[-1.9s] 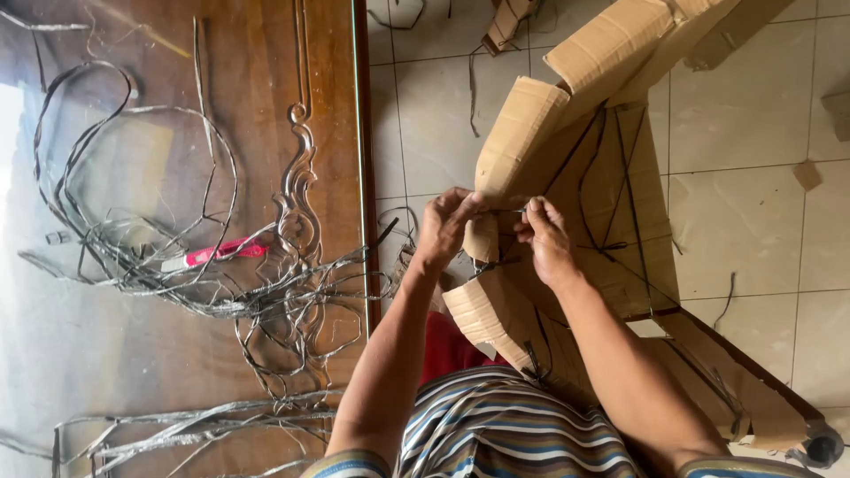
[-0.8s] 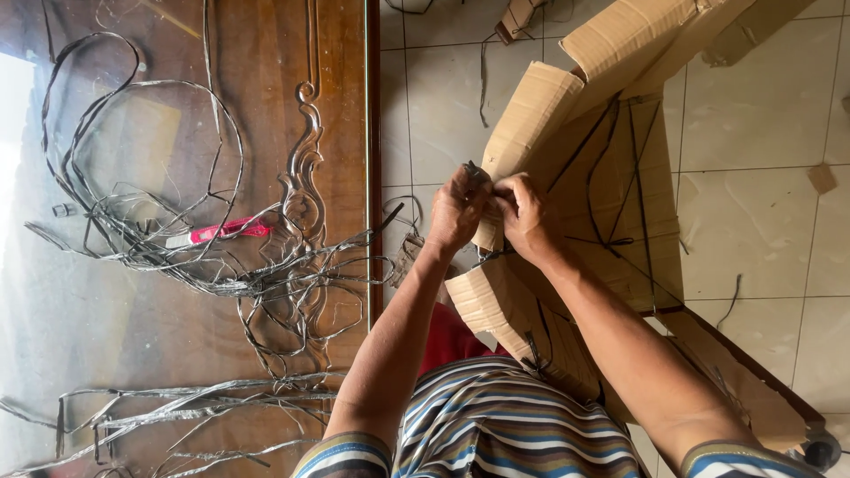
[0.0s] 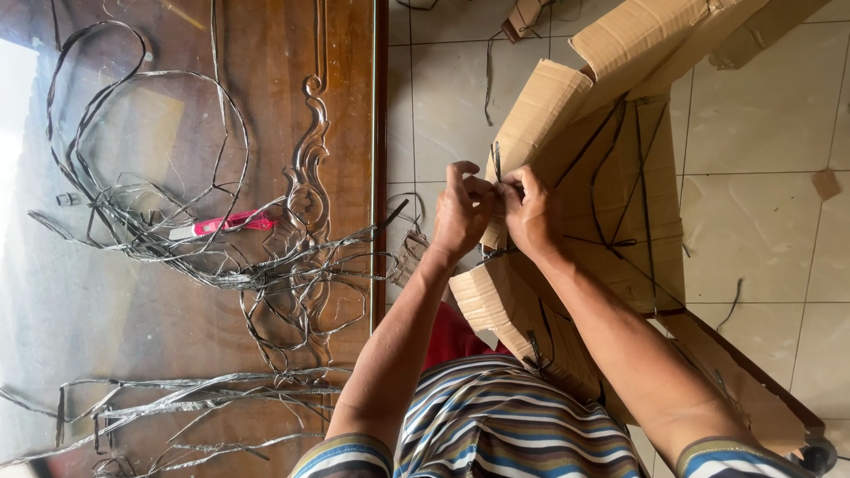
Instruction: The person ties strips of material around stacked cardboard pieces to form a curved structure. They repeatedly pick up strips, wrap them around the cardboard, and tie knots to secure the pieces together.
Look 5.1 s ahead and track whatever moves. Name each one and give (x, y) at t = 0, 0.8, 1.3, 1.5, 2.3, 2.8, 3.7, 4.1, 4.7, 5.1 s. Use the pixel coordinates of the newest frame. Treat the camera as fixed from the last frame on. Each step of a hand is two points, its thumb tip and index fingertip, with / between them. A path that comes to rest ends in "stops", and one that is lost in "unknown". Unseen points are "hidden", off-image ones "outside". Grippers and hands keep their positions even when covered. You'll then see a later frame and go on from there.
gray plastic tying strip: (497, 178) (498, 190) (499, 190) (500, 196) (507, 185) stops
gray plastic tying strip: hidden hidden hidden hidden (181, 388) (181, 388) (203, 379) (236, 352) (380, 237) (468, 184)
left hand: (491, 197)/(477, 171) (495, 197)/(494, 199) (496, 199)/(494, 202) (484, 204)/(481, 210) (452, 297)/(453, 288) (461, 352)/(461, 342) (472, 361)/(472, 359) (368, 351)/(357, 310) (312, 261)/(351, 251) (392, 177)/(425, 181)
right hand: (496, 185)/(502, 183) (502, 192)/(502, 193) (501, 190)/(499, 192) (515, 188)/(518, 192) (521, 213)/(525, 202) (384, 321)/(375, 324) (333, 375)/(334, 373) (370, 317)/(363, 312) (553, 236)/(548, 238) (665, 246)/(651, 239)

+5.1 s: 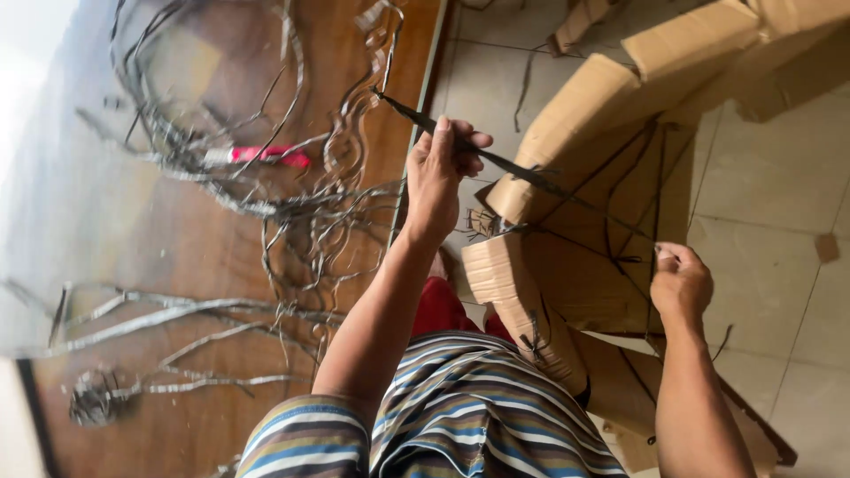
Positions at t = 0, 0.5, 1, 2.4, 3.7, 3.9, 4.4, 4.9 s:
gray plastic tying strip: (498, 159) (547, 167) (553, 156) (540, 187) (559, 136) (567, 112) (572, 82) (583, 77)
left hand: (442, 120)/(469, 133) (597, 142)/(605, 163) (563, 93)/(563, 97) (530, 72)/(535, 94) (536, 38)/(543, 57) (548, 25)/(555, 47) (598, 62)/(590, 79) (610, 66)/(595, 76)
right hand: (670, 256)/(658, 248) (614, 202)/(601, 176) (634, 186)/(642, 186) (548, 145)/(551, 144) (570, 97)/(581, 92) (590, 91)/(603, 84) (577, 80)/(583, 78) (602, 78)/(598, 83)

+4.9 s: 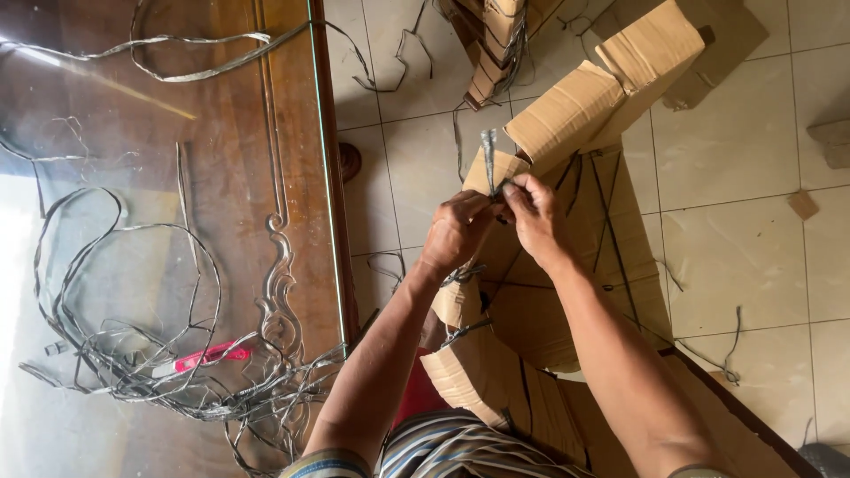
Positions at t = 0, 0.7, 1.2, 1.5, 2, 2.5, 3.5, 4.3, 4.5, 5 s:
gray plastic tying strip: (493, 189) (510, 203) (492, 184) (485, 189) (497, 190) (497, 189) (493, 190) (505, 200) (501, 195) (497, 168)
left hand: (503, 207)/(494, 215) (501, 200)/(494, 209) (494, 188)/(488, 198) (481, 177)/(474, 164) (501, 216)/(485, 188) (506, 204)/(486, 172) (445, 167)/(451, 180) (437, 160)/(450, 168) (470, 150)/(476, 162) (498, 177)/(500, 165)
right hand: (510, 187)/(508, 191) (525, 210)/(533, 176) (493, 209)/(493, 178) (490, 202)/(492, 205) (514, 187)/(509, 194) (508, 188)/(500, 197) (531, 194)/(531, 209) (564, 176)/(552, 199) (548, 178)/(532, 191) (513, 153)/(508, 173)

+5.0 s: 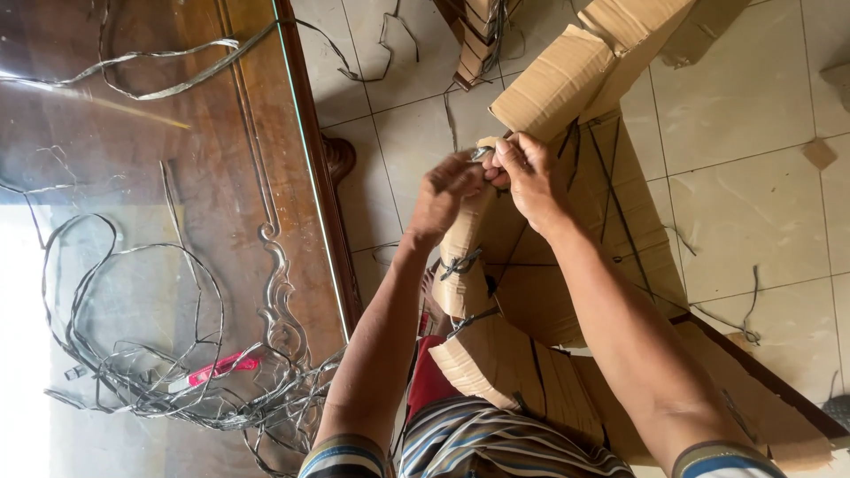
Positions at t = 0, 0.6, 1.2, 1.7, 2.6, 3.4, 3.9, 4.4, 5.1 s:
cardboard-wrapped wooden chair: (568, 250) (568, 250) (568, 250) (568, 250) (568, 250) (568, 250) (577, 267) (618, 283) (658, 291)
gray plastic tying strip: (483, 157) (491, 172) (486, 167) (482, 164) (476, 172) (483, 174) (513, 268) stops
left hand: (485, 166)/(487, 153) (488, 183)/(495, 175) (487, 168)/(484, 170) (480, 180)/(457, 140) (486, 184)/(476, 187) (467, 189)/(463, 189) (475, 216)/(468, 198) (476, 228)/(472, 227) (501, 296)/(507, 307)
right hand: (498, 140)/(496, 160) (489, 139)/(491, 151) (492, 183)/(498, 183) (481, 168)/(480, 165) (481, 179)/(479, 178) (507, 153)/(515, 159) (704, 416)/(762, 416) (722, 430)/(741, 443) (828, 368)/(842, 367)

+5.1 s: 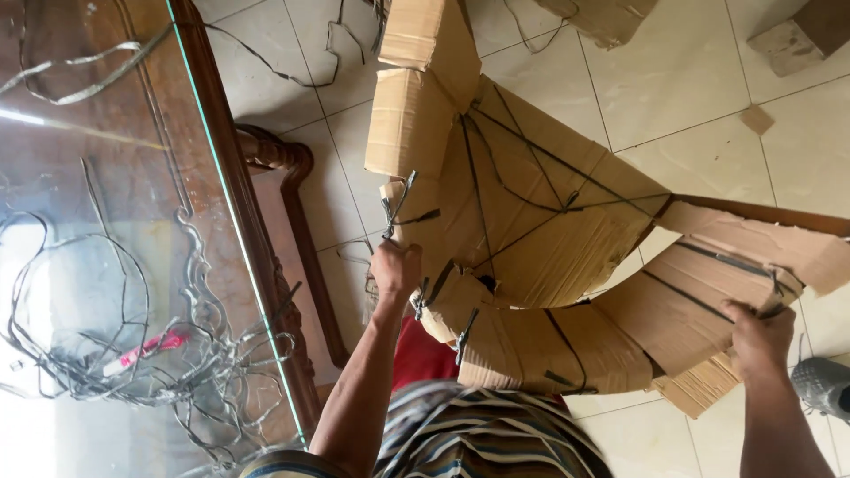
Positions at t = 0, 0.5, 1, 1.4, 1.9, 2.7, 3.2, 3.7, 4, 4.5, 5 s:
cardboard-wrapped wooden chair: (538, 232) (558, 233) (541, 242) (544, 193) stops
gray plastic tying strip: hidden hidden hidden hidden outside outside (191, 444) (190, 423) (162, 460) (171, 420) (394, 275)
left hand: (411, 256)/(412, 264) (434, 261)/(430, 265) (444, 332)/(435, 314) (376, 418)/(384, 401) outside outside (169, 472)/(174, 461) outside outside/(120, 469) outside/(79, 467) (387, 297)/(379, 274)
right hand: (721, 299)/(733, 297) (764, 267)/(776, 258) unknown

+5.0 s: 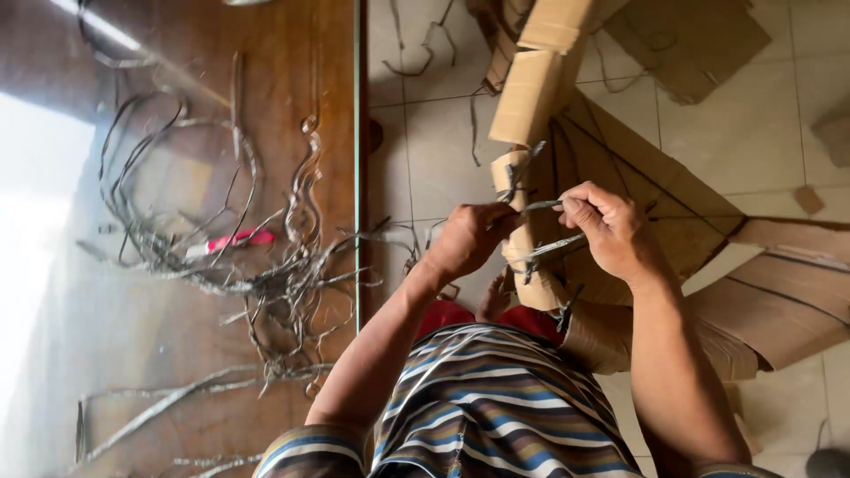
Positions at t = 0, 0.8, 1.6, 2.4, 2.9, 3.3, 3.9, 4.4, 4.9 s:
gray plastic tying strip: (538, 207) (615, 110) (495, 133) (522, 178) (514, 161) (489, 134) (478, 131) (490, 40) (512, 101)
left hand: (525, 226)/(518, 208) (541, 122)/(535, 131) (454, 132)/(454, 142) (496, 118)/(496, 130) (478, 101)/(496, 111) (471, 85)/(488, 94) (465, 86)/(476, 104) outside (509, 103)/(504, 111)
right hand: (565, 203)/(564, 220) (718, 102)/(712, 109) (537, 32)/(511, 75) (526, 122)/(518, 136) (535, 118)/(532, 122) (550, 118)/(551, 104) (498, 108)/(496, 92) (495, 82)/(502, 95) (525, 96)/(520, 83)

